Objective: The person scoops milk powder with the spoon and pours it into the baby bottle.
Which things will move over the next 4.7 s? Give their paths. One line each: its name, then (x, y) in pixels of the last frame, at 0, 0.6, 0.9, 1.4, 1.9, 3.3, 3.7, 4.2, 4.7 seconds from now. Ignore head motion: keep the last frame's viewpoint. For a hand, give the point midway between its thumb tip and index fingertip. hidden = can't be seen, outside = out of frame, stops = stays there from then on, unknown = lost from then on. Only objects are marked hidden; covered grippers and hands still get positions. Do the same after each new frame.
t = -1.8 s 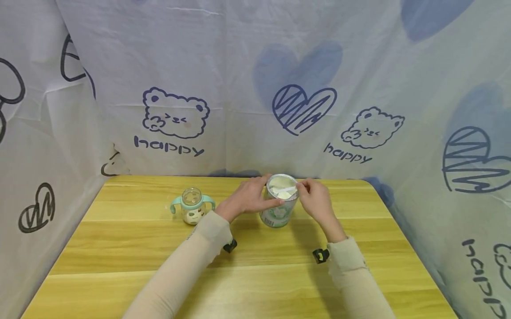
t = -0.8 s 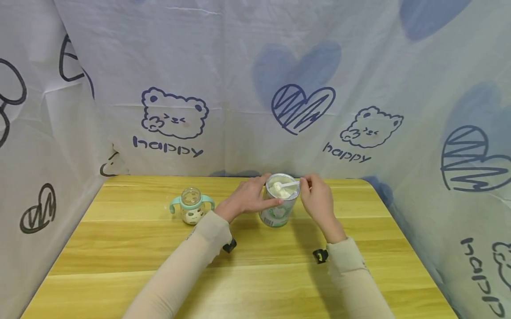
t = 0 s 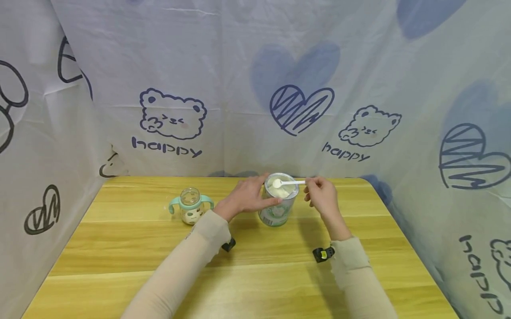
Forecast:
white plastic measuring spoon: (289, 183) (291, 180) (290, 176) (274, 173) (254, 176) (219, 184) (214, 186) (209, 185) (206, 186)
left hand: (274, 185) (275, 185) (272, 184) (254, 176) (231, 178) (192, 193) stops
right hand: (303, 181) (305, 180) (304, 178) (289, 173) (269, 173) (234, 179) (229, 181) (224, 181) (221, 181)

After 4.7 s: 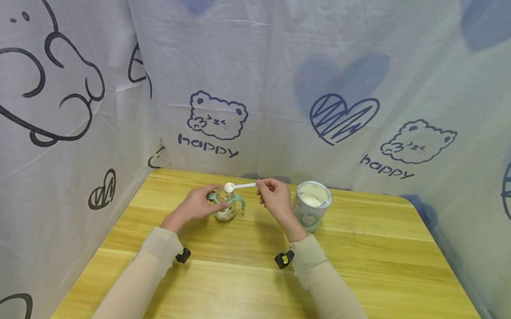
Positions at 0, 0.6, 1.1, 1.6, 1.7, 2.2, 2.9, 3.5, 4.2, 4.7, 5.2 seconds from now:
right hand: (255, 182) (253, 183) (253, 183) (251, 184) (251, 184) (247, 187) (246, 190) (244, 193) (246, 191) (251, 184) (244, 193)

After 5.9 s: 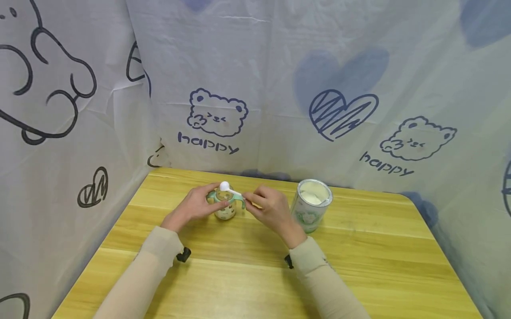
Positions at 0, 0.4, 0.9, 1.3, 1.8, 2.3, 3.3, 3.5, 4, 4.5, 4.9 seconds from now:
white plastic measuring spoon: (233, 191) (234, 195) (236, 189) (245, 181) (260, 180) (280, 177) (310, 179) (315, 181) (323, 185) (326, 189) (321, 194)
right hand: (243, 197) (244, 201) (246, 194) (257, 182) (274, 180) (294, 177) (324, 182) (328, 183) (337, 187) (338, 191) (328, 193)

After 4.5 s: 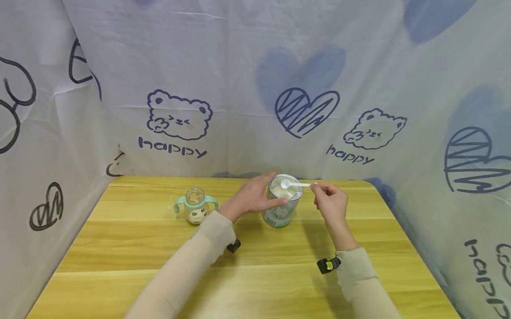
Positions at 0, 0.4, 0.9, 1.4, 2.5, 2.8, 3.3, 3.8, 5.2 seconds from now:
white plastic measuring spoon: (296, 184) (292, 190) (289, 191) (286, 193) (287, 193) (286, 191) (286, 191) (287, 190) (294, 184)
right hand: (308, 185) (299, 189) (292, 189) (284, 191) (288, 189) (289, 192) (292, 194) (297, 188) (307, 188)

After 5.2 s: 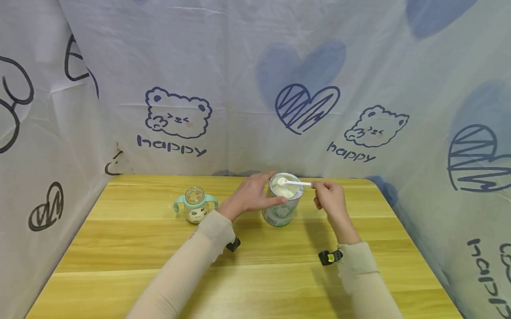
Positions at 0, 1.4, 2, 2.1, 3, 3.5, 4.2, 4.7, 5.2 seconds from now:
white plastic measuring spoon: (295, 183) (255, 174) (235, 177) (234, 178) (215, 186) (211, 186) (207, 188) stops
left hand: (278, 184) (228, 180) (205, 185) (202, 186) (196, 194) stops
right hand: (308, 186) (270, 176) (250, 176) (248, 177) (230, 182) (225, 182) (220, 182) stops

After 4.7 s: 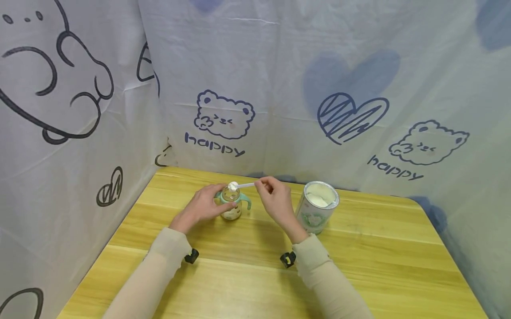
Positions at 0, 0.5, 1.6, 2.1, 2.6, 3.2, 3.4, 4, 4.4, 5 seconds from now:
white plastic measuring spoon: (243, 185) (242, 186) (241, 189) (241, 189) (240, 192) (244, 188) (246, 186) (248, 185) (253, 181) (278, 175)
right hand: (254, 182) (253, 182) (251, 189) (250, 191) (249, 196) (255, 189) (258, 186) (262, 183) (267, 179) (292, 176)

